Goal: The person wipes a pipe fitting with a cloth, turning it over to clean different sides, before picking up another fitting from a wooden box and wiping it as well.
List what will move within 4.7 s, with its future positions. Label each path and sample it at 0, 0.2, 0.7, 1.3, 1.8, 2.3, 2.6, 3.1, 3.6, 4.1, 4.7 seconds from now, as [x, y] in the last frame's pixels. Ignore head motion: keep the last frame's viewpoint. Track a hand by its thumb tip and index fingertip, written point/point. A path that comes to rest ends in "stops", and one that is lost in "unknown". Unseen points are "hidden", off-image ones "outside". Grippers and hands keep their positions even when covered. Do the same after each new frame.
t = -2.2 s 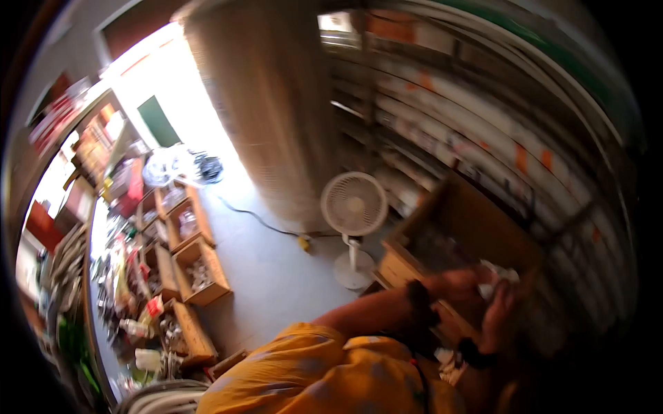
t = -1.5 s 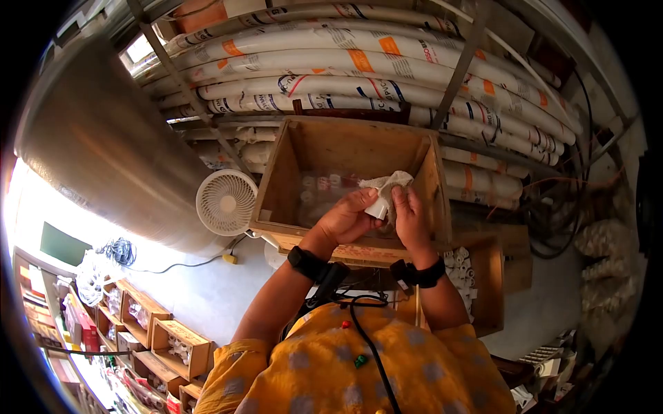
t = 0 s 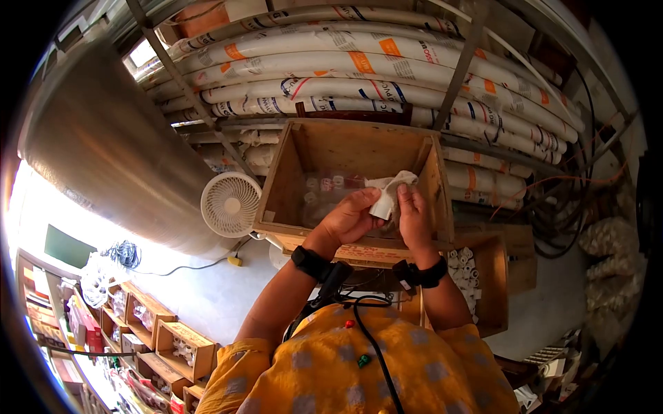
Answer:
white plastic pipe fitting: [380, 208] [375, 196] [377, 204] [375, 203] [372, 199] [372, 195] [380, 204] [377, 201] [382, 205] [371, 193] [375, 196]
right hand: [402, 186]/[394, 196] [399, 193]/[391, 195] [399, 188]/[391, 186] [392, 192]/[386, 183] [386, 195]/[382, 183] [384, 197]/[381, 189] [400, 190]/[391, 189] [395, 195]/[392, 187] [401, 200]/[399, 190] [384, 197]/[381, 186] [396, 193]/[389, 196]

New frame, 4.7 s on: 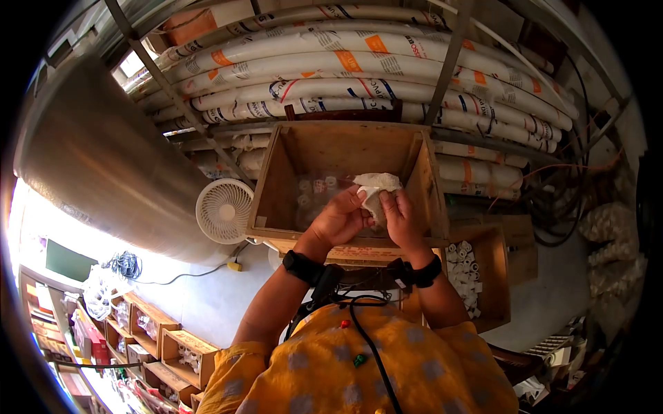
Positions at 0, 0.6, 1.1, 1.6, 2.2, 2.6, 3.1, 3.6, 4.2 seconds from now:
white plastic pipe fitting: [365, 197] [365, 194] [372, 197] [370, 199] [366, 201] [364, 203] [368, 210] [364, 201] [364, 199]
off-white wiping cloth: [377, 190] [377, 188] [393, 186] [382, 194] [376, 196] [384, 194] [385, 196] [376, 189] [378, 189]
right hand: [385, 193]/[379, 195] [383, 197]/[373, 191] [399, 187]/[389, 192] [386, 193]/[383, 195] [382, 198]/[378, 199] [383, 197]/[376, 192] [386, 193]/[379, 188] [371, 200]/[373, 184] [374, 199]/[373, 185]

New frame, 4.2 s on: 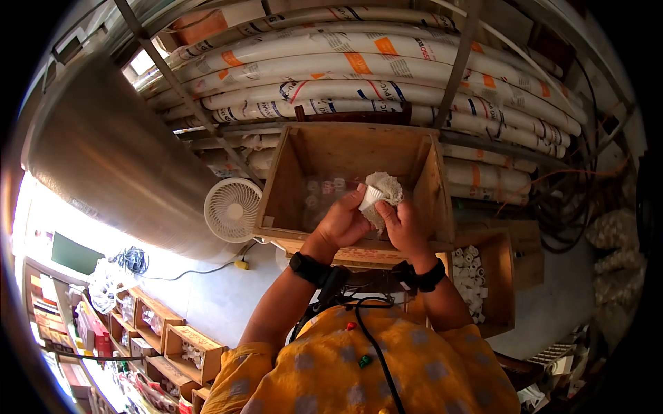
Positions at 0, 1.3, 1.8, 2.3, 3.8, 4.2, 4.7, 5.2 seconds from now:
white plastic pipe fitting: [371, 202] [369, 201] [373, 201] [373, 210] [372, 203] [369, 209] [377, 215] [375, 217]
left hand: [365, 182]/[381, 184] [363, 182]/[382, 188] [362, 185]/[381, 187] [365, 187]/[384, 194] [363, 184]/[383, 189] [367, 187]/[383, 193] [374, 192]/[386, 204] [374, 193]/[387, 203]
right hand: [380, 202]/[379, 188] [379, 202]/[378, 186] [400, 195]/[390, 191] [395, 195]/[385, 191] [401, 193]/[390, 188] [379, 203]/[375, 188] [398, 188]/[387, 192] [387, 198]/[379, 197]

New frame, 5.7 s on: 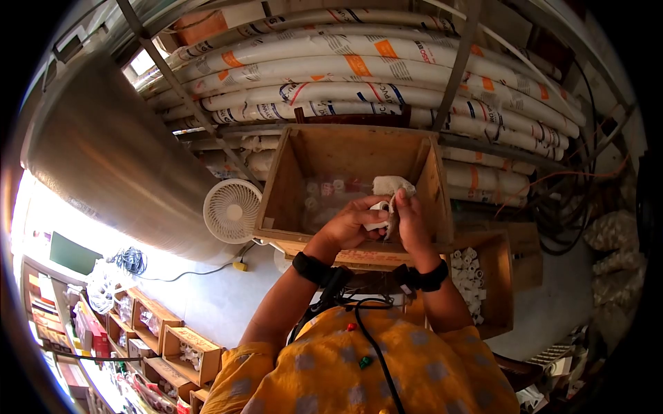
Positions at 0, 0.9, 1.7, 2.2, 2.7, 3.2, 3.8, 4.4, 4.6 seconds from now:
white plastic pipe fitting: [378, 216] [377, 212] [398, 217] [412, 210] [379, 198] [375, 207] [381, 208] [378, 208] [375, 205]
off-white wiping cloth: [393, 191] [396, 187] [408, 216] [388, 230] [411, 215] stops
left hand: [384, 212]/[396, 202] [380, 211]/[390, 193] [409, 214]/[414, 198] [430, 226]/[423, 192] [386, 192]/[387, 187] [389, 213]/[381, 197] [390, 215]/[385, 200] [385, 210]/[385, 201] [377, 202]/[381, 195]
right hand: [402, 189]/[385, 200] [406, 187]/[390, 197] [406, 209]/[392, 210] [402, 212]/[401, 202] [378, 215]/[384, 202] [385, 204]/[384, 192] [398, 198]/[392, 194] [392, 200]/[389, 200] [390, 205]/[387, 200]

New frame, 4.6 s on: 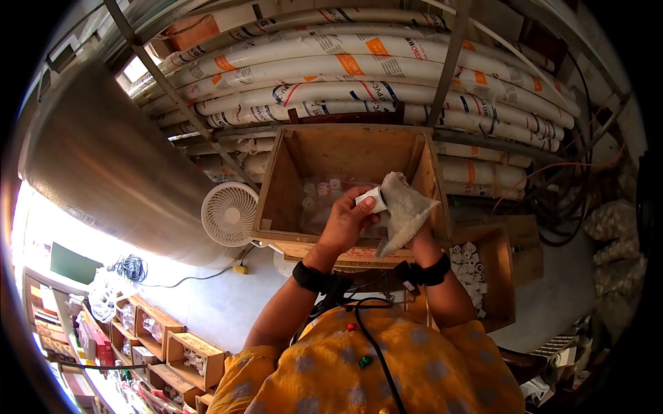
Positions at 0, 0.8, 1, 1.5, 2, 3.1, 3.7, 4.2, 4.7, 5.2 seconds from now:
off-white wiping cloth: [404, 210] [401, 211] [401, 211] [403, 213] [399, 212] [396, 211] [392, 211] [381, 212] [396, 211] [386, 214]
left hand: [372, 199]/[377, 192] [371, 197]/[375, 189] [379, 206]/[381, 194] [368, 196]/[370, 185] [367, 191]/[376, 195] [370, 191]/[382, 198] [370, 190]/[382, 198] [360, 190]/[376, 189] [367, 192]/[381, 197] [360, 195]/[376, 196]
right hand: [385, 201]/[383, 197] [385, 198]/[382, 194] [392, 187]/[380, 192] [379, 206]/[381, 188] [378, 206]/[381, 196] [376, 207]/[383, 185] [378, 204]/[378, 193] [371, 207]/[374, 192] [386, 199]/[383, 191] [378, 204]/[375, 192]

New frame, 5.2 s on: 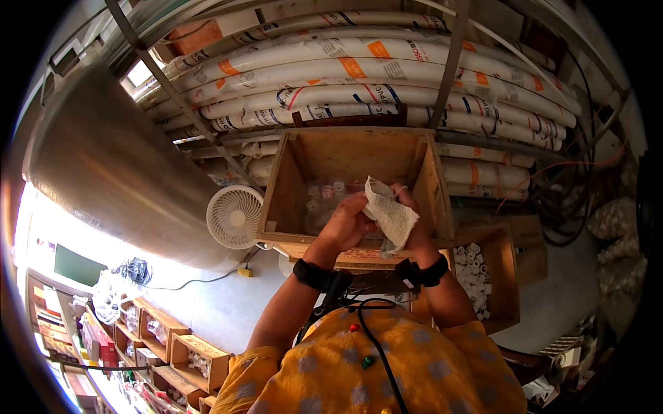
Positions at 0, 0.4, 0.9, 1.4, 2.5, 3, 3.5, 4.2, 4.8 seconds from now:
white plastic pipe fitting: [377, 205] [377, 202] [375, 205] [380, 208] [380, 195] [363, 196] [360, 193] [373, 199] hidden
off-white wiping cloth: [390, 214] [406, 214] [401, 215] [406, 211] [397, 207] [421, 193] [402, 195] [382, 201] [382, 204]
left hand: [364, 196]/[379, 197] [365, 193]/[381, 196] [368, 193]/[384, 198] [374, 196]/[385, 202] [372, 185]/[387, 183] [355, 186]/[370, 185] [358, 186]/[366, 182] [369, 196]/[379, 196] [373, 208]/[383, 204]
right hand: [382, 204]/[379, 193] [405, 186]/[389, 189] [393, 193]/[384, 191] [396, 188]/[391, 183] [411, 182]/[387, 186] [447, 184]/[427, 169] [409, 188]/[404, 173] [384, 193]/[386, 192] [391, 192]/[390, 197]

